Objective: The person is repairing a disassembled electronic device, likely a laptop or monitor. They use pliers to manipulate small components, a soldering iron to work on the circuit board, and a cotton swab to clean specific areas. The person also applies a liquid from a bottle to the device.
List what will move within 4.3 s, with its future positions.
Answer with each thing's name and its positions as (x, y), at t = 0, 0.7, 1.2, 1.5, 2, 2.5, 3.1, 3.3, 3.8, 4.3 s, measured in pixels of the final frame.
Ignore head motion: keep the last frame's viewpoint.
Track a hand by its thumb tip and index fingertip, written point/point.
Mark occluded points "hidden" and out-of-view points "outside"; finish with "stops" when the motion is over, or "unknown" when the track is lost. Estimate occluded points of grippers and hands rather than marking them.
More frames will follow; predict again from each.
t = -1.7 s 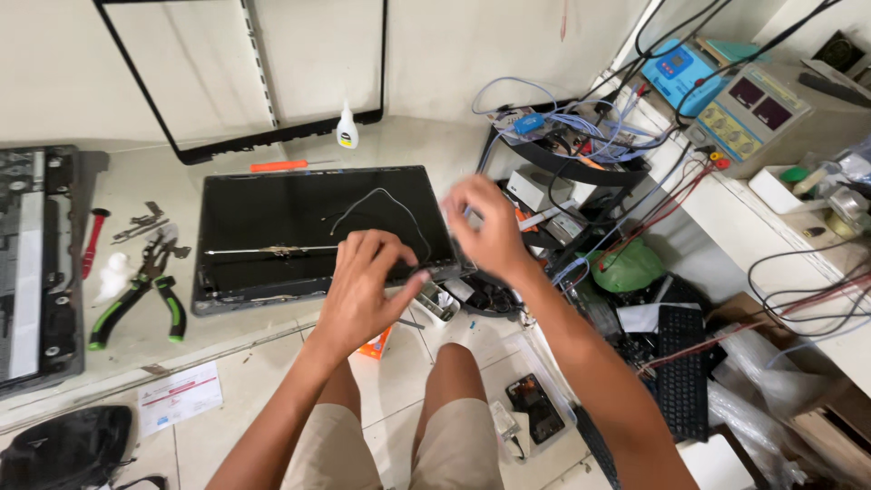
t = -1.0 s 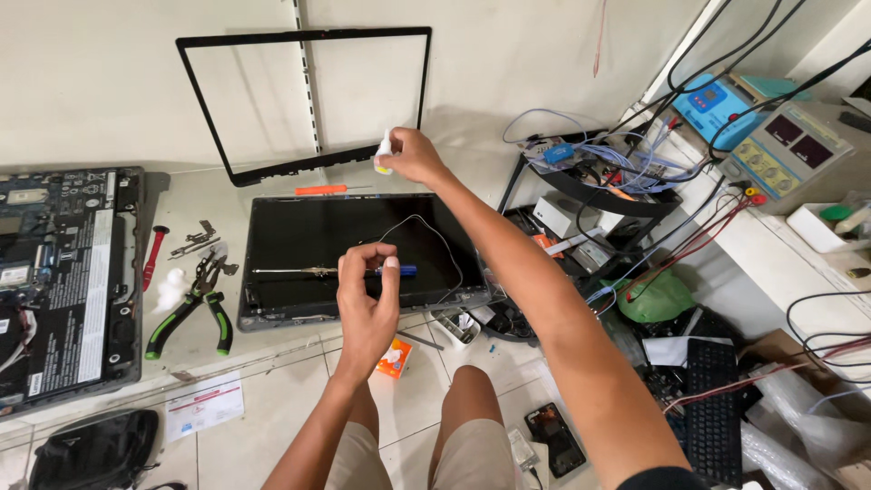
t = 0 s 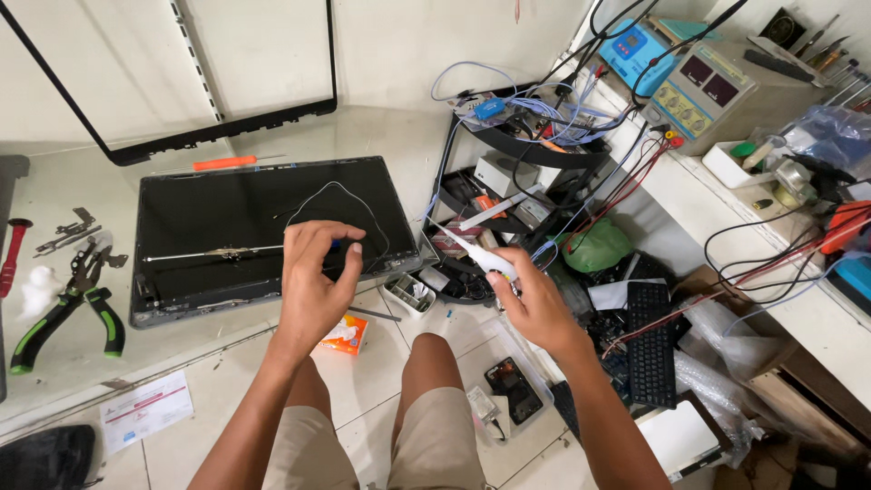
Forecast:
white glue bottle: (493, 263) (485, 277) (477, 279) (473, 278) stops
right hand: (488, 277)/(489, 253) (489, 284)/(488, 264) (486, 288)/(482, 269) stops

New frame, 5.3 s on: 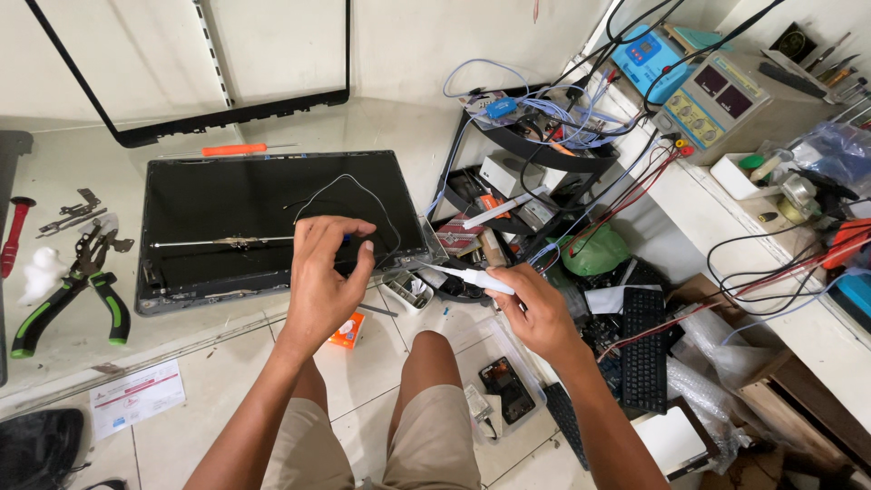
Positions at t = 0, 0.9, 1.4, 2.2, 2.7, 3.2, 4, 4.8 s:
white glue bottle: (486, 280) (499, 281) (461, 188) (317, 115) (306, 118) stops
long blue-handled screwdriver: (253, 241) (253, 241) (253, 241) (253, 241) (253, 241) (249, 242) (248, 227) (212, 217)
left hand: (367, 245)/(372, 227) (365, 246)/(372, 229) (339, 245)/(344, 232) (310, 248)/(310, 234) (285, 241)/(295, 225) (77, 284)/(74, 263) (129, 239)/(130, 223) (170, 231)/(178, 221)
right hand: (491, 289)/(487, 270) (498, 289)/(498, 265) (463, 197)/(449, 191) (314, 136)/(321, 111) (411, 197)/(406, 195) (294, 243)/(283, 223) (278, 239)/(273, 236) (232, 248)/(226, 248)

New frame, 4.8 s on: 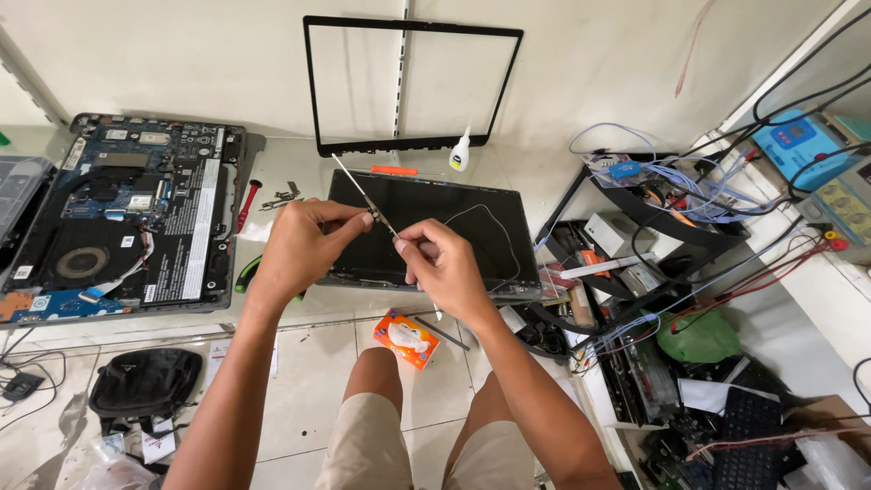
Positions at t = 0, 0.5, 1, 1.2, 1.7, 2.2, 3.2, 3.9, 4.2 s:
long blue-handled screwdriver: (382, 219) (383, 204) (379, 206) (370, 210) (357, 204) (399, 172) (421, 162) (434, 172) (442, 171)
small metal hinge bracket: (305, 226) (305, 226) (305, 226) (307, 218) (305, 184) (372, 198) (381, 199) (403, 194) (402, 197)
left hand: (366, 223)/(372, 216) (283, 210)/(282, 206) (287, 220)/(288, 234) (293, 210)/(294, 211) (290, 175)/(289, 173) (366, 200)/(370, 196) (383, 208)/(389, 185) (397, 205)/(402, 183) (398, 205)/(402, 178)
right hand: (400, 245)/(396, 244) (393, 226)/(384, 226) (384, 230)/(380, 228) (365, 238)/(362, 233) (348, 231)/(344, 225) (379, 206)/(379, 195) (397, 201)/(394, 197) (408, 206)/(408, 196) (413, 199)/(409, 198)

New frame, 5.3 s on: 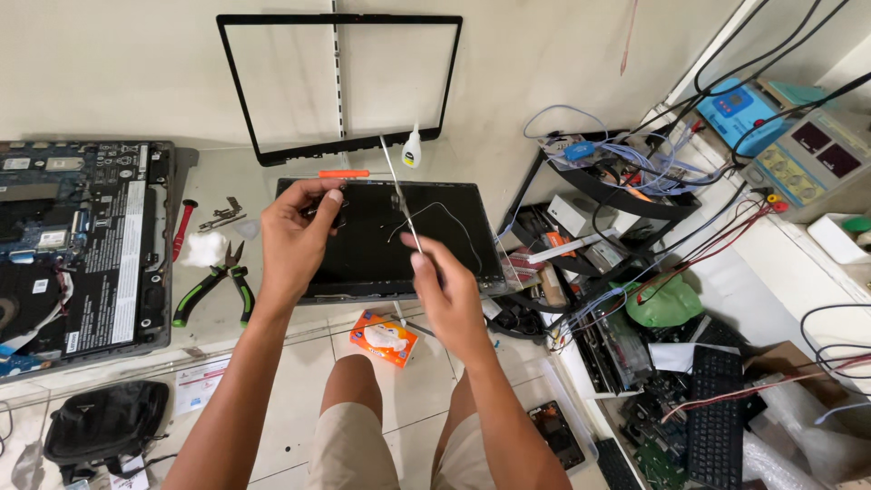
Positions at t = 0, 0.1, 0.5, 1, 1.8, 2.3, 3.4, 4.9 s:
long blue-handled screwdriver: (407, 218) (404, 228) (384, 258) (384, 261) (380, 266) (415, 236) (371, 156) (339, 167)
left hand: (336, 194)/(340, 182) (332, 193)/(336, 182) (328, 193)/(333, 182) (328, 195)/(334, 185) (327, 199)/(337, 194) (328, 204)/(332, 194) (341, 214)/(353, 197) (319, 206)/(323, 198)
right hand: (420, 261)/(403, 243) (417, 272)/(400, 255) (410, 303)/(388, 287) (409, 294)/(382, 285) (399, 309)/(385, 279) (417, 263)/(398, 268) (362, 210)/(358, 204) (345, 217)/(341, 210)

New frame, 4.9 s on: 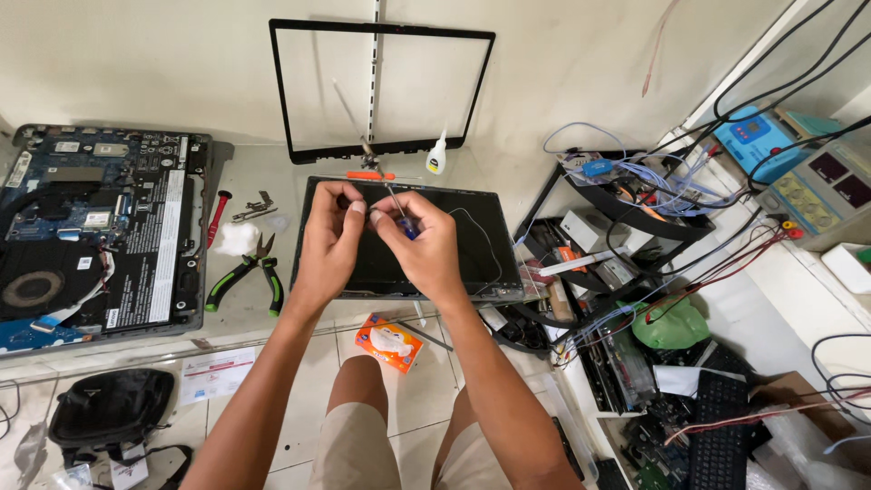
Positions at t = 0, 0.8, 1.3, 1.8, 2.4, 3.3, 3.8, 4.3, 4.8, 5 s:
long blue-handled screwdriver: (376, 167) (325, 196) (332, 190) (331, 189) (362, 177) (370, 174) (379, 171) (374, 169) (379, 145) (379, 141)
small metal hinge bracket: (366, 211) (348, 222) (343, 221) (338, 225) (349, 221) (364, 217) (372, 209) (374, 210) (369, 189) (367, 187)
left hand: (354, 203)/(358, 196) (331, 191)/(348, 230) (319, 186)/(344, 221) (320, 188)/(343, 228) (326, 193)/(342, 218) (346, 215)/(371, 211) (366, 222)/(371, 205) (363, 221)/(373, 206) (358, 195)/(370, 179) (357, 197)/(368, 180)
right hand: (378, 216)/(375, 208) (360, 226)/(362, 222) (351, 223)/(351, 218) (347, 231)/(344, 225) (362, 225)/(360, 215) (379, 217)/(374, 208) (380, 218)/(379, 209) (381, 214)/(379, 207) (375, 190)/(377, 191) (372, 190)/(375, 193)

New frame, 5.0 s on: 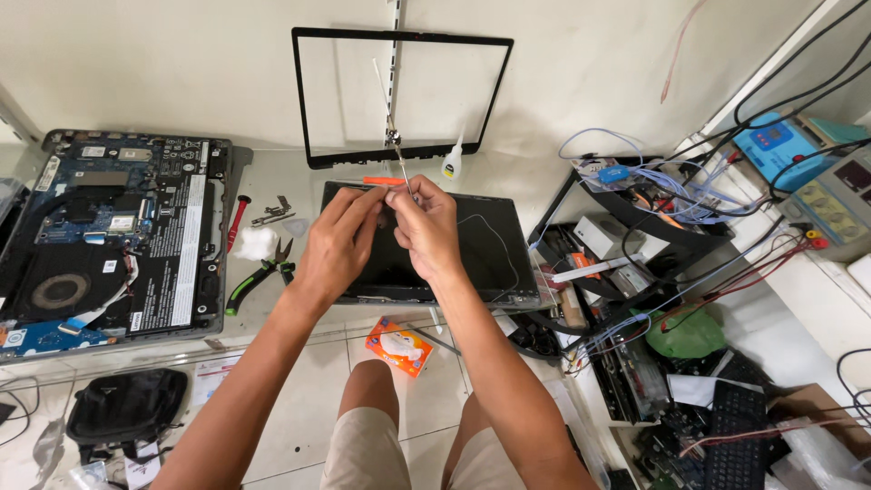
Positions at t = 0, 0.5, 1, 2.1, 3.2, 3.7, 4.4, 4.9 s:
small metal hinge bracket: (385, 196) (385, 203) (383, 203) (374, 202) (378, 206) (373, 215) (381, 215) (390, 223)
left hand: (376, 206)/(388, 189) (377, 211)/(389, 195) (371, 213)/(383, 200) (363, 213)/(370, 197) (368, 217)/(377, 204) (380, 228)/(379, 194) (380, 222)/(382, 205) (382, 226)/(390, 218)
right hand: (390, 198)/(393, 201) (389, 201)/(394, 206) (386, 203)/(385, 206) (380, 203)/(379, 196) (383, 210)/(383, 205) (388, 212)/(384, 208) (390, 214)/(392, 207) (396, 219)/(394, 219)

